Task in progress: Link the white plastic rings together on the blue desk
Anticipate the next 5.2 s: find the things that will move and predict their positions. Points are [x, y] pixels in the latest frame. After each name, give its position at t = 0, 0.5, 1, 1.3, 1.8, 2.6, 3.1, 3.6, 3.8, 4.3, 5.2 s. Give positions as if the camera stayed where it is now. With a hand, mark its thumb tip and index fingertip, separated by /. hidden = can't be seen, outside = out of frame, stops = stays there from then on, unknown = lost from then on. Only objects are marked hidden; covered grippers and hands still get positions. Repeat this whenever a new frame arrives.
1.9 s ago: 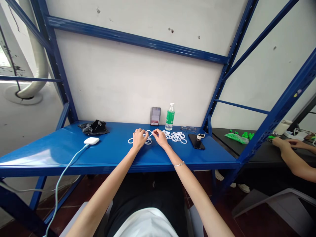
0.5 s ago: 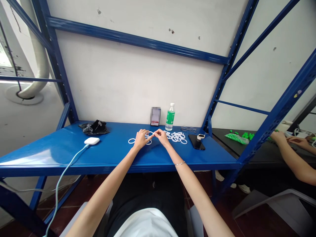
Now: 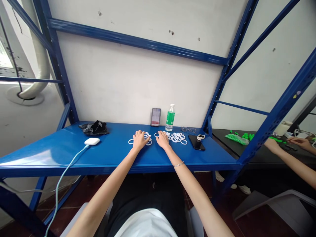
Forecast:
white plastic ring: [157, 135] [156, 136] [154, 134] [149, 138] stops
left hand: [149, 136]/[146, 134] [148, 137]/[145, 134] [149, 136]/[147, 133] [149, 137]/[150, 133] [149, 138]/[150, 137] stops
right hand: [157, 136]/[156, 132] [157, 138]/[156, 139] [155, 134]/[154, 135] [152, 136]/[151, 137] stops

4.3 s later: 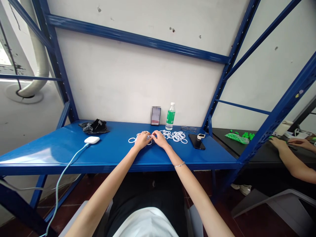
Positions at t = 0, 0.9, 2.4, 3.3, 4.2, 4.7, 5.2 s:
white plastic ring: [150, 136] [150, 137] [152, 146] [153, 144] [152, 145] stops
left hand: [152, 137]/[151, 136] [153, 137]/[151, 137] [152, 145]/[154, 147] [152, 146]/[152, 148] [153, 148]/[150, 150] [153, 150]/[151, 152] [154, 150]/[151, 152]
right hand: [152, 135]/[152, 136] [154, 135]/[152, 136] [154, 148]/[151, 147] [156, 144]/[153, 142] [156, 143]/[154, 143] [155, 145]/[155, 146] [155, 146]/[155, 147]

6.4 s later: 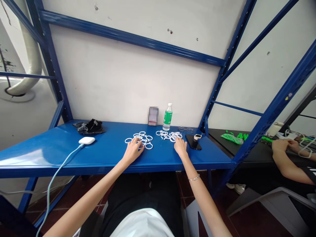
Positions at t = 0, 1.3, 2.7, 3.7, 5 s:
white plastic ring: [180, 140] [154, 149] [150, 149] stops
left hand: [144, 146]/[142, 147] [150, 149]/[151, 147] [145, 146]/[147, 149] [148, 147]/[148, 148] [144, 146]/[145, 146]
right hand: [177, 143]/[175, 139] [156, 144]/[154, 141] [147, 152]/[148, 148] [146, 152]/[148, 150] [171, 142]/[169, 139]

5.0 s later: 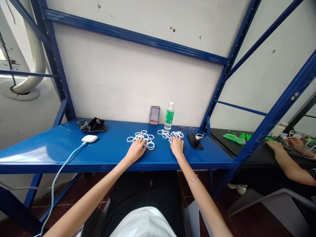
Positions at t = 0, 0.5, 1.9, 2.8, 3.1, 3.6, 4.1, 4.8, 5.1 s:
right hand: [173, 141]/[170, 139] [171, 136]/[167, 134] [156, 141]/[152, 143] [149, 149]/[150, 144] [149, 149]/[150, 144] [149, 148]/[150, 145] [149, 149]/[150, 146] [149, 149]/[150, 147] [149, 150]/[149, 143]

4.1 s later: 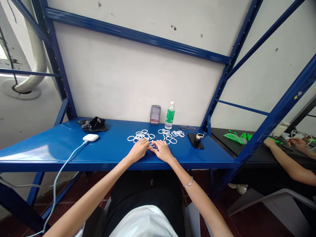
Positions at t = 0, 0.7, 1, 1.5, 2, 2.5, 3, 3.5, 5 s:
white plastic ring: [167, 142] [167, 142] [167, 142] [167, 142] [165, 141] [152, 142] [152, 143] stops
white plastic ring: [174, 141] [174, 141] [174, 141] [174, 141] [174, 141] [174, 141] [174, 141] [174, 141] [162, 140]
left hand: [150, 145]/[148, 149] [149, 146]/[149, 149] [150, 145]/[149, 148] [151, 144]/[149, 146] [147, 143]/[146, 143] [148, 143]/[151, 136] [149, 142]/[149, 143] [149, 144]/[150, 145] [146, 142]/[146, 141]
right hand: [150, 148]/[151, 145] [150, 148]/[151, 146] [149, 149]/[149, 142] [151, 146]/[151, 138] [165, 145]/[161, 140] [154, 146]/[148, 142] [154, 145]/[149, 141] [150, 148]/[150, 140] [163, 144]/[160, 139]

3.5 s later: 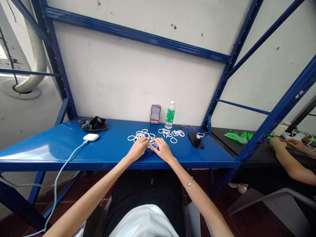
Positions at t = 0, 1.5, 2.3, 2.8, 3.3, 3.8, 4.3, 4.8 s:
white plastic ring: [174, 140] [162, 140] [152, 142] [153, 143] [153, 144] [153, 144] hidden hidden
white plastic ring: hidden hidden [169, 135] [169, 135] [169, 135] [169, 135] [170, 135] [159, 138]
right hand: [150, 147]/[150, 140] [164, 143]/[160, 138] [152, 146]/[150, 138] [151, 147]/[151, 141] [151, 147]/[151, 142] [160, 141]/[161, 134] [165, 141]/[166, 135] [162, 140]/[160, 141]

